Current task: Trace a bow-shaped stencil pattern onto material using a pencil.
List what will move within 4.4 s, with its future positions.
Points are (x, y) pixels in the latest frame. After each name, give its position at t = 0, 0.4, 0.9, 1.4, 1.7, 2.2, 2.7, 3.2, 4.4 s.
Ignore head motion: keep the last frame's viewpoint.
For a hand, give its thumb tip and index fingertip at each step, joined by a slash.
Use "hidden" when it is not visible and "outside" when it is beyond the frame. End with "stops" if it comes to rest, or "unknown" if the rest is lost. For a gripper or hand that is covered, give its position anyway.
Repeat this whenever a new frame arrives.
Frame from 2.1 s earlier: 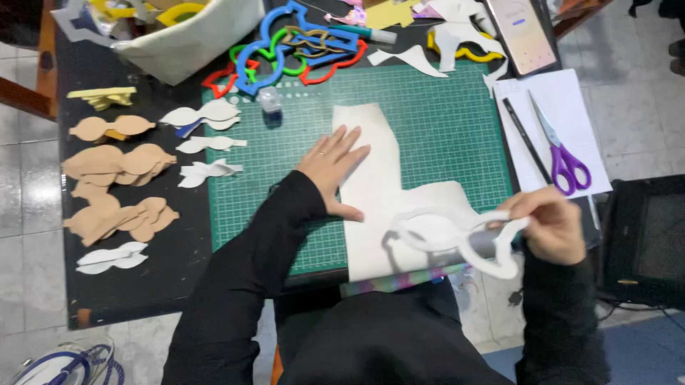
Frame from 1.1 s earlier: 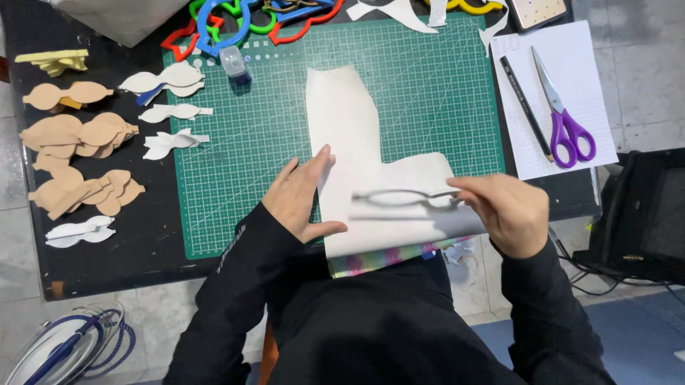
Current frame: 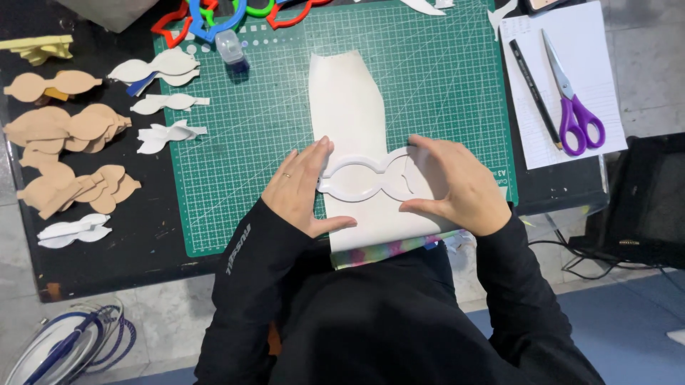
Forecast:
white bow-shaped stencil: (370, 178) (372, 177) (360, 204) (343, 147) (360, 138) (375, 168) (381, 150) (376, 130) (380, 80)
white material sheet with rainbow underside: (378, 173) (378, 173) (370, 176) (365, 164) (377, 167) (380, 172) (383, 169) (383, 159) (384, 151)
left hand: (358, 223)/(327, 141) (356, 222)/(329, 149) (355, 219)/(328, 168) (322, 177)/(301, 136) (330, 174)/(319, 137) (304, 185)/(274, 142) (312, 131)/(320, 105) (282, 88)/(286, 26) (325, 117)/(331, 73)
right hand: (400, 202)/(412, 137) (480, 208)/(501, 171) (469, 194)/(470, 189) (435, 106)/(439, 99) (485, 100)/(483, 72) (498, 175)/(500, 156) (494, 153)/(502, 143) (477, 119)/(487, 111) (405, 108)/(425, 21)

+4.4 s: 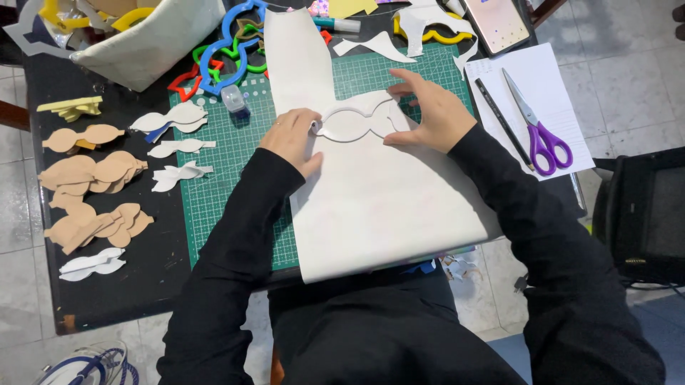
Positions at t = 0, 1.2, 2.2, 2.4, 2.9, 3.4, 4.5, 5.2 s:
left hand: (318, 157)/(320, 120) (338, 141)/(318, 100) (335, 137)/(324, 108) (335, 137)/(324, 108) (336, 139)/(324, 110) (337, 138)/(323, 104) (343, 141)/(339, 104) (344, 140)/(341, 107)
right hand: (385, 143)/(392, 73) (387, 133)/(398, 67) (388, 135)/(398, 72) (387, 135)/(397, 72) (386, 131)/(392, 69) (386, 132)/(392, 73) (385, 136)/(391, 78) (502, 135)/(519, 137)

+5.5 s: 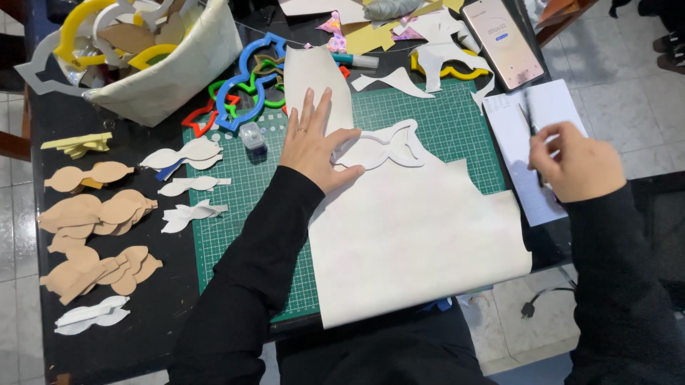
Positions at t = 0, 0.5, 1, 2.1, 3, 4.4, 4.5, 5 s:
white bow-shaped stencil: (378, 149) (367, 147) (357, 150) (352, 152) (366, 149) stops
black pencil: (533, 137) (399, 120) (395, 136) (388, 137) (400, 109) (429, 93) (408, 117) (397, 129)
right hand: (537, 143)/(544, 141) (358, 139)/(368, 129) (356, 143)/(371, 139) (350, 148)/(363, 143) (369, 139)/(379, 131) (385, 110)/(399, 106) (367, 132)/(383, 124) (357, 142)/(372, 136)

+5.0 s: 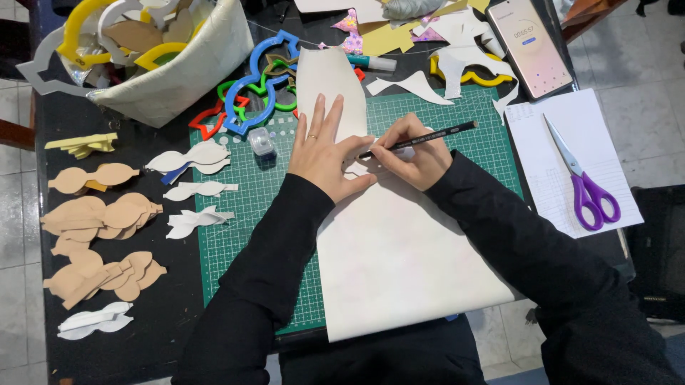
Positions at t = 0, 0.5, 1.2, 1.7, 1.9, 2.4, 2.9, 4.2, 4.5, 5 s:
white bow-shaped stencil: (385, 158) (388, 160) (393, 157) (393, 158) (394, 157) (396, 157) (402, 156) (397, 156) stops
black pencil: (417, 140) (427, 147) (455, 157) (479, 143) (481, 160) (460, 154) (459, 154) (479, 133) (477, 134) (442, 147)
left hand: (375, 180)/(371, 138) (374, 180)/(373, 140) (376, 180)/(373, 139) (376, 180)/(372, 140) (377, 182)/(373, 140) (378, 182)/(373, 140) (416, 176)/(417, 133) stops
right hand: (374, 150)/(390, 145) (391, 144)/(403, 146) (412, 149)/(425, 158) (427, 137)/(444, 143) (452, 116)/(440, 110) (426, 171)/(430, 132) (424, 175)/(430, 133) (436, 143)/(452, 138) (435, 143)/(451, 137) (435, 136)/(440, 141)

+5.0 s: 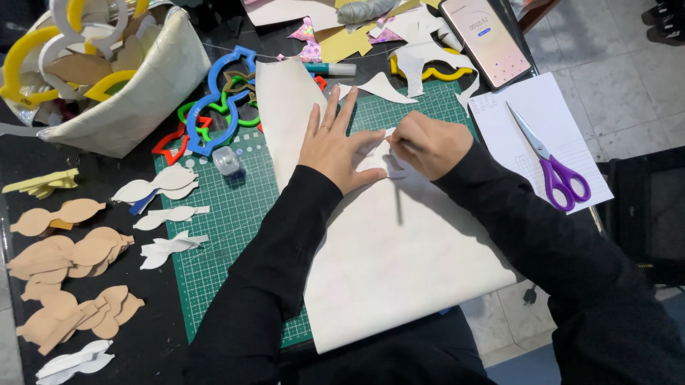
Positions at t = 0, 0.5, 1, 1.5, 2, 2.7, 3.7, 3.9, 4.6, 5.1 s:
black pencil: (406, 144) (449, 124) (442, 129) (432, 115) (367, 151) (357, 165) (375, 153) (374, 153) (412, 85) (405, 84)
right hand: (398, 134)/(403, 139) (403, 140)/(422, 134) (399, 142)/(415, 135) (401, 145)/(412, 135) (373, 166)/(369, 147) (371, 171)/(360, 152) (371, 154)/(373, 149) (372, 153)/(375, 148) (387, 125)/(396, 111) (385, 126)/(394, 111)

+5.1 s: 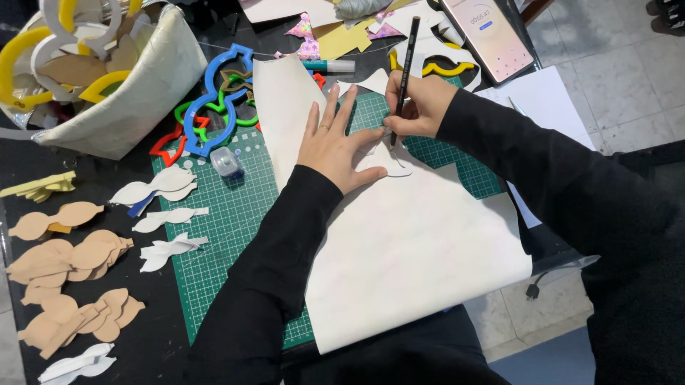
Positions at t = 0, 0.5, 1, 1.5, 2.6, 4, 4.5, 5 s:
white bow-shaped stencil: (365, 156) (365, 155) (364, 159) (369, 157) (410, 219) (404, 262) stops
black pencil: (405, 81) (392, 73) (381, 160) (426, 152) (493, 207) (488, 330) (494, 304) (539, 294)
clear and purple pencil sharpener: (227, 166) (227, 166) (227, 166) (227, 166) (227, 166) (414, 288) (396, 278) (389, 283)
left hand: (386, 172)/(383, 134) (386, 172)/(382, 133) (379, 174)/(380, 134) (386, 177)/(383, 134) (332, 231)/(299, 160) (441, 338)/(428, 299) (413, 308)/(404, 287) (414, 314)/(395, 285)
right hand: (385, 124)/(394, 109) (383, 115)/(388, 100) (382, 151)/(377, 146) (403, 188)/(393, 125) (461, 241)/(454, 174) (439, 303)/(427, 288) (461, 275)/(428, 252) (567, 301)/(557, 271)

